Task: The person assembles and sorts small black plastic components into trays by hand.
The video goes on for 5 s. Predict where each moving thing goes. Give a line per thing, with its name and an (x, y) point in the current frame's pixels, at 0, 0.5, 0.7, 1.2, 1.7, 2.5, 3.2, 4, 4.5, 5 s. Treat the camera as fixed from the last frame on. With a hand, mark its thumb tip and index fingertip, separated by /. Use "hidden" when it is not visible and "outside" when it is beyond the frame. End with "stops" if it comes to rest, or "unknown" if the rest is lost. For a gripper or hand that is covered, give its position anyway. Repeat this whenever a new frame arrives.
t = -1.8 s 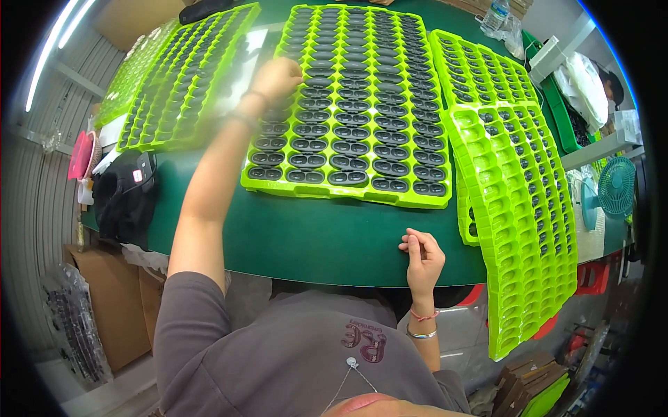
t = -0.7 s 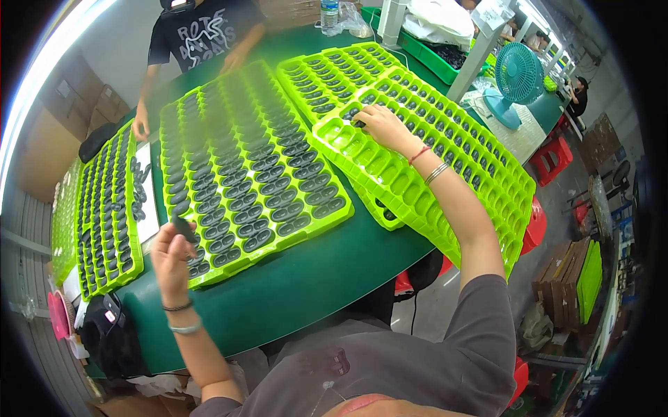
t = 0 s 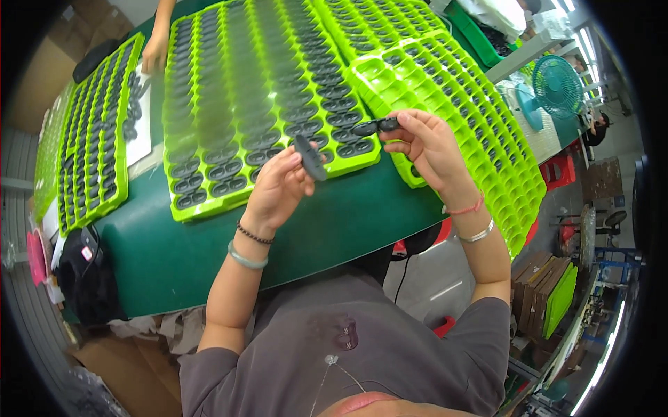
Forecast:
black oval case shell: (310, 157) (321, 165) (323, 167) (318, 168) (320, 177) (319, 179) (188, 149) hidden hidden (180, 141)
black oval case shell: hidden hidden hidden hidden hidden hidden (181, 128) (169, 131) (227, 156) (300, 147)
black two-socket insert: (375, 126) (333, 163) (328, 164) (320, 165) (321, 175) (320, 177) (188, 147) hidden hidden (180, 140)
left hand: (293, 151)/(312, 143) (316, 171)/(316, 146) (319, 171)/(318, 147) (313, 168)/(317, 146) (316, 173)/(321, 164) (312, 174)/(314, 172) (173, 150)/(171, 148) (170, 130)/(168, 117) (225, 162)/(225, 150) (284, 144)/(298, 142)
right hand: (404, 114)/(391, 117) (354, 166)/(348, 161) (348, 169)/(345, 164) (337, 182)/(341, 175) (333, 182)/(327, 172) (334, 174)/(327, 174) (362, 193)/(350, 190) (419, 82)/(416, 74) (389, 73)/(387, 65) (388, 73)/(383, 65)

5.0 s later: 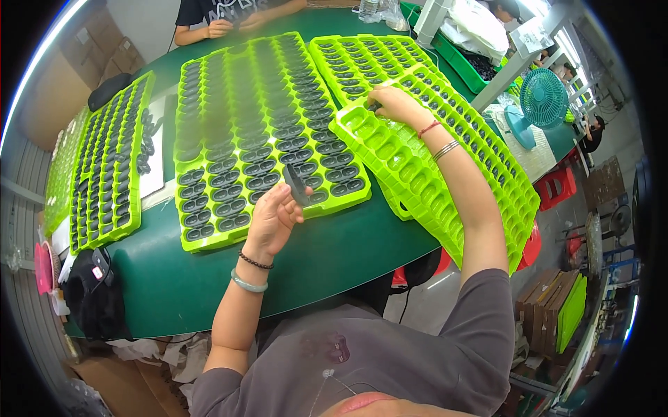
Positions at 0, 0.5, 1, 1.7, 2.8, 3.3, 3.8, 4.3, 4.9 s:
black oval case shell: (296, 186) (304, 193) (315, 197) (314, 200) (310, 204) (315, 211) stops
black two-socket insert: (374, 105) (371, 116) (322, 196) (314, 197) (311, 202) (316, 209) stops
left hand: (282, 183)/(295, 181) (290, 189)/(305, 182) (310, 202)/(314, 185) (309, 204)/(312, 184) (303, 200)/(310, 190) (309, 207)/(316, 198) (307, 211)/(311, 204) (307, 210)/(312, 201) (309, 211)/(317, 208)
right hand: (378, 112)/(372, 105) (384, 105)/(377, 108) (339, 194)/(336, 188) (330, 211)/(333, 204) (326, 215)/(330, 207) (327, 212)/(322, 209) (327, 212)/(326, 211) (326, 205)/(321, 201) (328, 206)/(320, 206)

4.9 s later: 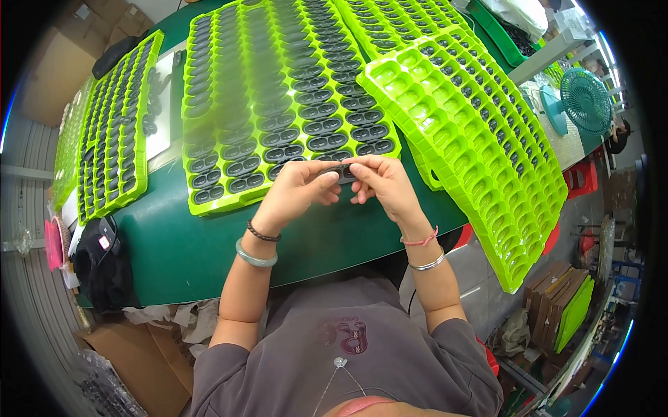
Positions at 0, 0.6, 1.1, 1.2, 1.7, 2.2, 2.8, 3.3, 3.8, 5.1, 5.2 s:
black oval case shell: (338, 172) (342, 166) (341, 175) (342, 168) (326, 160) (200, 119) hidden hidden hidden hidden hidden
black oval case shell: (196, 109) (196, 109) (196, 109) (196, 109) (196, 109) (196, 110) (195, 111) (226, 137) (304, 178) (285, 180) (287, 180)
black two-socket insert: (338, 170) (342, 165) (341, 173) (342, 167) (326, 158) (201, 118) hidden hidden hidden hidden hidden
partly filled lime green tray: (472, 136) (472, 136) (472, 136) (472, 136) (472, 136) (472, 136) (472, 136) (472, 136) (472, 136) (452, 151) (450, 147)
left hand: (331, 170)/(340, 167) (320, 153)/(335, 151) (327, 164)/(332, 173) (327, 157)/(337, 161) (306, 157)/(307, 152) (188, 112)/(184, 110) (197, 113)/(193, 102) (217, 139)/(221, 129) (289, 179)/(296, 172) (272, 182)/(279, 175) (276, 182)/(283, 173)
right hand: (353, 166)/(344, 165) (377, 145)/(348, 159) (353, 166)/(349, 177) (355, 162)/(347, 172) (387, 171)/(369, 168) (381, 203)/(373, 200) (528, 139)/(527, 136) (517, 172)/(521, 172) (519, 167)/(520, 157) (496, 235)/(494, 227) (503, 235)/(504, 227)

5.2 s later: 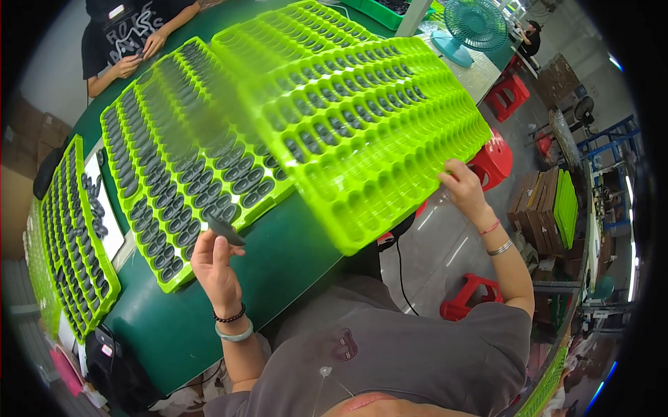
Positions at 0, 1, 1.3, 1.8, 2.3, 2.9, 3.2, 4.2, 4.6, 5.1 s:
black oval case shell: (224, 230) hidden hidden (305, 211) (320, 225) (337, 207) (318, 195) (293, 195) (287, 194) (287, 200)
black two-socket insert: hidden hidden hidden hidden hidden hidden (369, 145) (369, 145) (373, 148) (305, 179)
partly filled lime green tray: (363, 133) (352, 168) (366, 144) (379, 139) (373, 136) (367, 117) (354, 106) stops
left hand: (219, 237)/(221, 226) (223, 120)/(225, 119) (239, 139)/(241, 135) (295, 215)/(295, 202) (314, 239)/(310, 229) (327, 218)/(325, 205) (302, 200)/(310, 190) (275, 199)/(295, 193) (270, 199)/(288, 192) (278, 206)/(286, 189)
right hand: (448, 183)/(444, 176) (445, 215)/(441, 218) (463, 151)/(464, 153) (450, 117)/(459, 107) (437, 103)/(442, 94) (410, 75)/(408, 67) (370, 147)/(364, 135) (379, 158)/(372, 146) (384, 150)/(377, 145) (319, 185)/(306, 169)

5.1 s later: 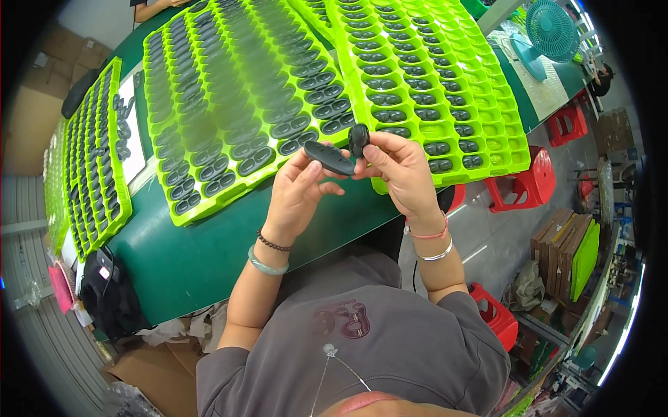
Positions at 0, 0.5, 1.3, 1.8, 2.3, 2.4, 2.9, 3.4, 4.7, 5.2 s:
black oval case shell: (329, 158) (312, 166) (308, 163) (304, 174) (308, 180) (304, 179) (155, 125) hidden hidden hidden
black oval case shell: hidden hidden (158, 117) (158, 117) (158, 117) hidden hidden hidden (383, 198) (394, 198)
black two-socket insert: (359, 141) (323, 157) (301, 159) (300, 171) (299, 182) (290, 183) (152, 126) hidden hidden hidden
left hand: (316, 161)/(329, 145) (306, 173)/(312, 150) (305, 171)/(309, 148) (297, 171)/(306, 158) (299, 181)/(302, 177) (294, 181)/(299, 175) (145, 138)/(142, 134) (166, 113)/(161, 111) (368, 197)/(377, 195) (376, 195)/(386, 195)
right hand: (367, 151)/(357, 129) (343, 173)/(336, 160) (334, 178)/(323, 165) (320, 176)/(317, 162) (317, 178)/(316, 176) (314, 179)/(312, 175) (318, 207)/(315, 201) (331, 216)/(329, 210) (425, 162)/(422, 141) (433, 157)/(434, 148)

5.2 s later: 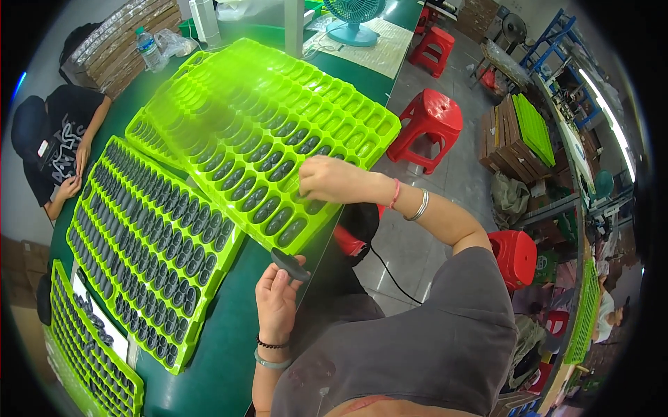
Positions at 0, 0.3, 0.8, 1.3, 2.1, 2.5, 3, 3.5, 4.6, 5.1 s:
black oval case shell: (290, 265) (244, 276) (204, 290) (206, 291) (223, 294) (226, 296) (179, 309) (106, 296) hidden hidden
black oval case shell: (108, 290) (108, 290) (108, 290) (108, 290) (108, 290) (108, 290) (108, 290) hidden (176, 300) (236, 274)
black two-socket insert: (304, 192) (262, 212) (202, 285) (202, 291) (221, 294) (223, 297) (181, 305) (108, 290) hidden hidden
left hand: (281, 269)/(292, 262) (234, 279)/(240, 257) (206, 292)/(207, 279) (213, 295)/(205, 280) (222, 294)/(222, 284) (224, 297)/(222, 294) (178, 306)/(173, 299) (106, 292)/(103, 291) (185, 313)/(173, 302) (240, 284)/(241, 272)
right hand: (311, 201)/(305, 194) (280, 203)/(276, 198) (230, 263)/(223, 269) (232, 284)/(224, 278) (236, 282)/(230, 277) (236, 284)/(233, 281) (248, 286)/(241, 285) (262, 292)/(257, 291) (337, 220)/(322, 199) (339, 217)/(333, 200)

